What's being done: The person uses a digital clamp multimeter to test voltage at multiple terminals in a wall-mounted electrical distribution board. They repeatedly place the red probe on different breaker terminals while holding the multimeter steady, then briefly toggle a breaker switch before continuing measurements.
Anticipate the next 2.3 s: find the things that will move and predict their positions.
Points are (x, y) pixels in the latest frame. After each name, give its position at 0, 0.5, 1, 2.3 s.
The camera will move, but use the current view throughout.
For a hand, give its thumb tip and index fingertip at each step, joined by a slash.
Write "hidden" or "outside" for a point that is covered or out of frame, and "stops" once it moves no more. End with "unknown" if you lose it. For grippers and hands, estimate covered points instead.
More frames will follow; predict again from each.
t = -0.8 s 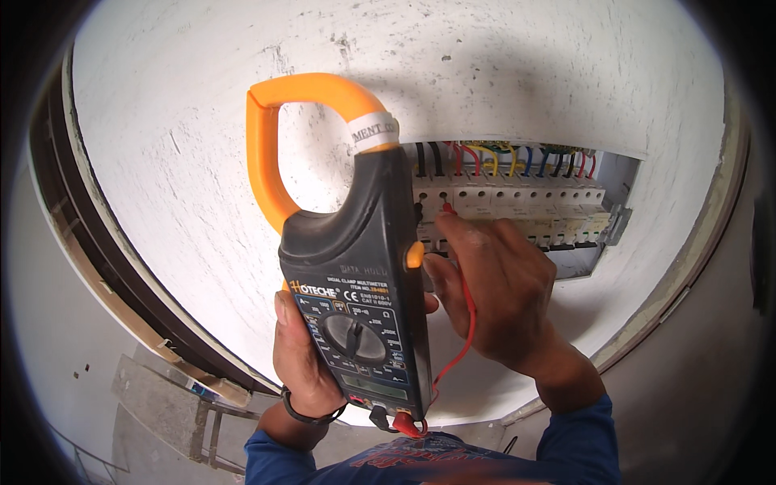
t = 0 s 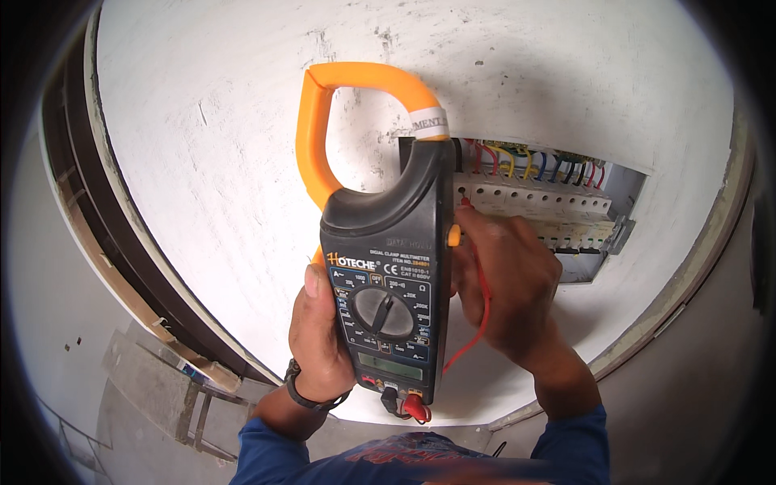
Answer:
black and orange clamp multimeter: (383, 240) (372, 240) (367, 241) (412, 247)
red test probe with lead: (467, 207) (489, 223) (556, 238) (500, 215)
left hand: (281, 264)/(385, 236) (280, 262)/(391, 230) (266, 259)/(389, 236) (303, 261)/(427, 244)
right hand: (447, 248)/(466, 216) (477, 264)/(498, 233) (531, 298)/(557, 254) (484, 264)/(502, 222)

